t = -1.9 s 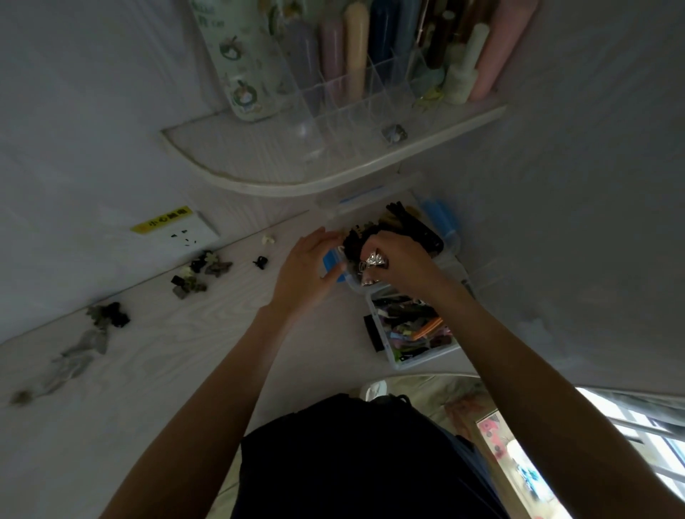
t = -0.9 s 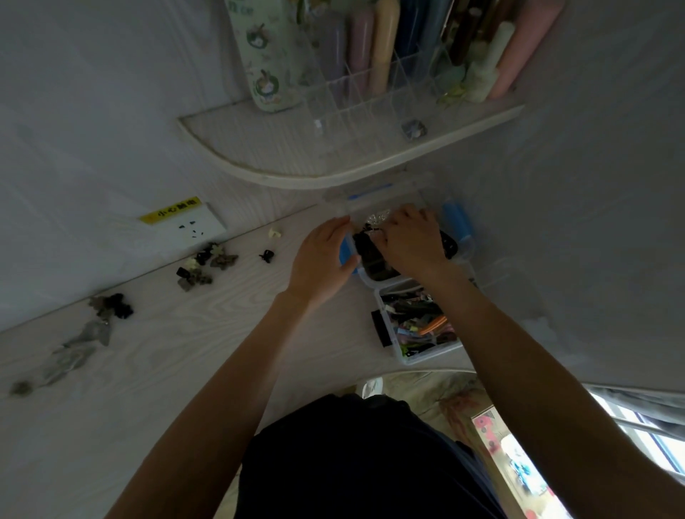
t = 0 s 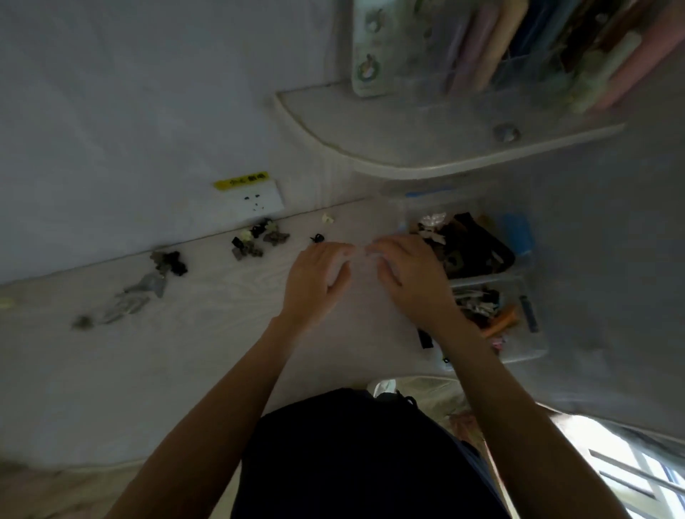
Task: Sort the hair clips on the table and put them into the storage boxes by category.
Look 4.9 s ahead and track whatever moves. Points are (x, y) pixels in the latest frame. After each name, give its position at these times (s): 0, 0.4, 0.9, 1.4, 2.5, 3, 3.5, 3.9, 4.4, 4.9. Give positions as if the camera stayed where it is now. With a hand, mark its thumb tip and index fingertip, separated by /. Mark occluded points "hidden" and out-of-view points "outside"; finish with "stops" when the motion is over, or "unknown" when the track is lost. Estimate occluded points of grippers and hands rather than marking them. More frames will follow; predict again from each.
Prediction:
large silver wire hair claw: (133, 299) (133, 299) (133, 299) (170, 289) (176, 286) stops
bunch of black mini hair claws: (174, 262) (174, 262) (174, 262) (179, 248) (220, 296) (254, 270) (258, 270) (281, 284) (450, 245) (448, 248)
bunch of beige and olive mini hair claws: hidden hidden hidden (159, 258) (153, 262) (181, 251) (245, 260) (261, 274) (415, 236) (431, 245)
left hand: (346, 262)/(351, 249) (130, 339)/(107, 321) (48, 301)/(25, 292) (182, 316)/(158, 270) (144, 270)/(140, 253) (172, 251)/(177, 247) (230, 265)/(242, 244) (260, 276)/(267, 267) (422, 244)/(429, 224) (406, 252)/(419, 227)
right hand: (381, 257)/(370, 250) (242, 284)/(243, 251) (202, 272)/(219, 239) (191, 288)/(160, 254) (205, 311)/(212, 276) (244, 270)/(250, 258) (242, 273)/(254, 249) (262, 288)/(270, 271) (429, 250)/(440, 230) (440, 250)/(440, 232)

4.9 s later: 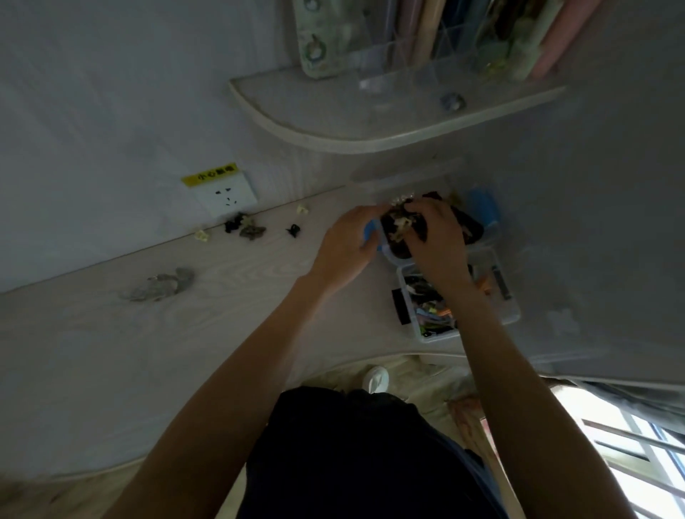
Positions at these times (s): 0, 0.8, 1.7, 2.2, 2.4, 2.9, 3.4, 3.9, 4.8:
large silver wire hair claw: (161, 286) (174, 283) (348, 233) (435, 231) (429, 233) (426, 237) (443, 220) (442, 235) (424, 230)
small brown hair claws: (253, 230) (253, 230) (442, 239) (490, 218) (480, 190) (458, 195) hidden hidden hidden
left hand: (375, 230)/(386, 205) (165, 302)/(157, 265) (355, 249)/(347, 211) (444, 240)/(433, 203) (433, 239)/(431, 207) (407, 225)/(414, 209) (394, 236)/(390, 203) stops
right hand: (408, 226)/(408, 209) (249, 255)/(263, 214) (424, 240)/(431, 230) (477, 221)/(483, 208) (471, 196)/(474, 181) (434, 242)/(427, 216) (462, 213)/(461, 211) (459, 226)/(453, 221) (439, 242)/(430, 225)

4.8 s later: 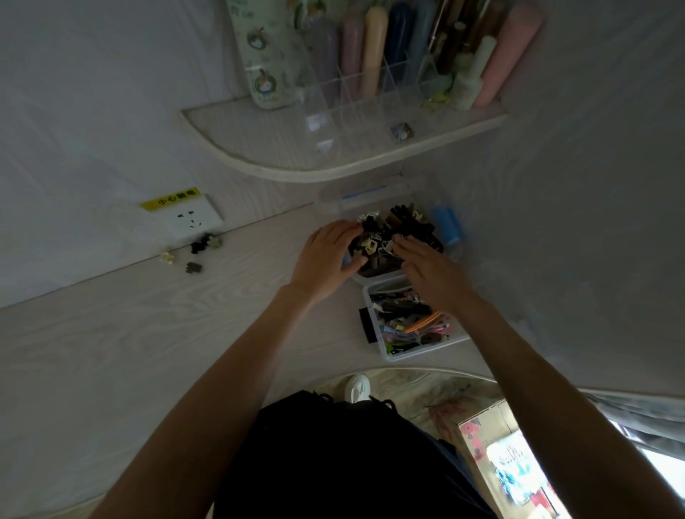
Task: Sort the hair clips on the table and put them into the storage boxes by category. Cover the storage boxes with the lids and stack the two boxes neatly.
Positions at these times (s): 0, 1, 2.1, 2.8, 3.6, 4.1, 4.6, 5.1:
clear storage box with blue latches: (396, 242) (396, 242) (396, 242) (396, 242) (396, 242) (388, 250) (376, 250) (371, 249)
clear lid with blue handle: (372, 194) (372, 194) (372, 194) (372, 197) (396, 236) (387, 236) (375, 234) (369, 236)
bunch of black and grey mini hair claws: (201, 244) (200, 267) (420, 212) hidden hidden hidden hidden hidden
cream mini hair claw: (167, 258) hidden (356, 236) (351, 242) hidden hidden hidden hidden
left hand: (364, 253)/(360, 225) (199, 276)/(195, 255) (370, 233)/(370, 219) (344, 209)/(347, 191) (365, 264)/(355, 244) (356, 257)/(340, 235) (335, 251)/(301, 226) (325, 254)/(311, 242)
right hand: (404, 260)/(396, 243) (203, 273)/(200, 255) (415, 218)/(415, 198) (406, 201)/(397, 181) (441, 259)/(438, 249) (433, 238)/(434, 213) (426, 240)/(450, 216) (417, 239)/(424, 223)

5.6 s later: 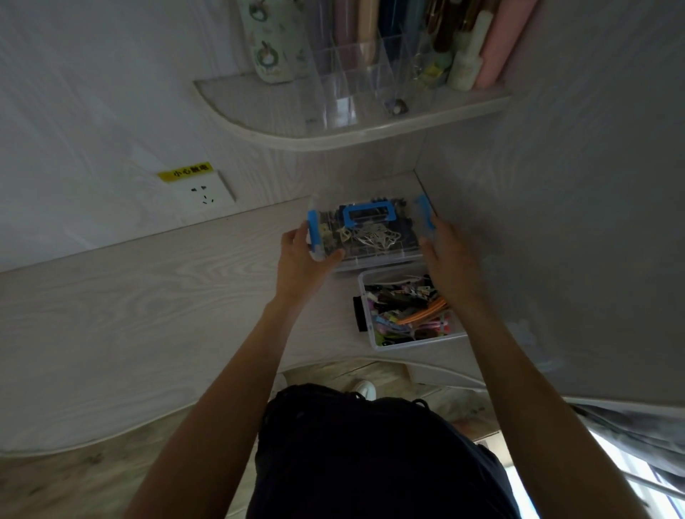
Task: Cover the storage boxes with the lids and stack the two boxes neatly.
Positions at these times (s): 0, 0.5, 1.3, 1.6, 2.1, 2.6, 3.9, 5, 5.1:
clear storage box with black latches: (410, 308) (412, 307) (362, 321) (366, 325) (364, 323) (368, 320) (369, 297) (376, 216) (384, 210)
clear lid with bear sticker: hidden (497, 308) (365, 290) (364, 319) (364, 316) (368, 314) (370, 281) (377, 197) (385, 191)
left hand: (340, 249)/(307, 219) (377, 304)/(360, 288) (310, 303)/(316, 299) (304, 291)/(317, 308) (324, 322)/(316, 304) (325, 323)/(312, 310) (305, 298)/(298, 266) (333, 268)/(318, 238) (341, 260)/(324, 232)
right hand: (423, 237)/(431, 218) (504, 330)/(508, 289) (410, 303)/(405, 298) (363, 351)/(360, 344) (405, 322)/(407, 304) (404, 321)/(416, 313) (429, 317)/(441, 291) (405, 277)/(406, 248) (410, 271)/(417, 239)

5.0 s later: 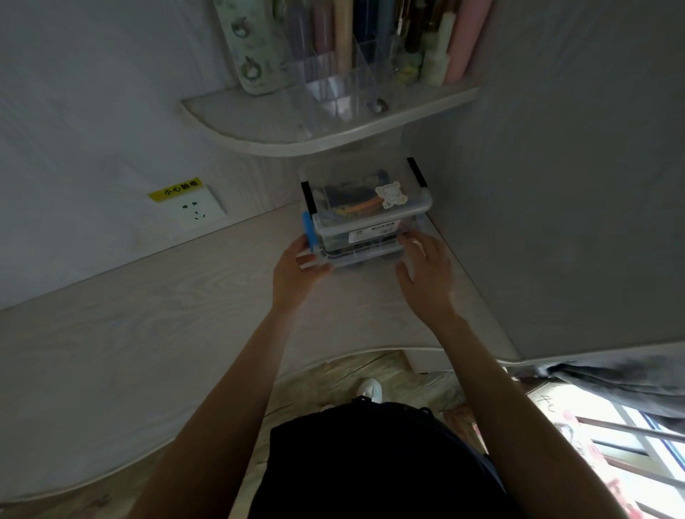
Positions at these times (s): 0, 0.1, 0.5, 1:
clear storage box with blue latches: (362, 242) (371, 235) (384, 198) (385, 199)
clear storage box with black latches: (367, 211) (374, 204) (388, 170) (386, 166)
clear lid with bear sticker: (366, 193) (373, 186) (387, 154) (386, 150)
left hand: (332, 266)/(314, 239) (339, 257)/(319, 232) (354, 218)/(328, 199) (344, 216)/(327, 201)
right hand: (402, 264)/(399, 238) (405, 259)/(408, 228) (408, 224)/(420, 187) (408, 219)/(415, 186)

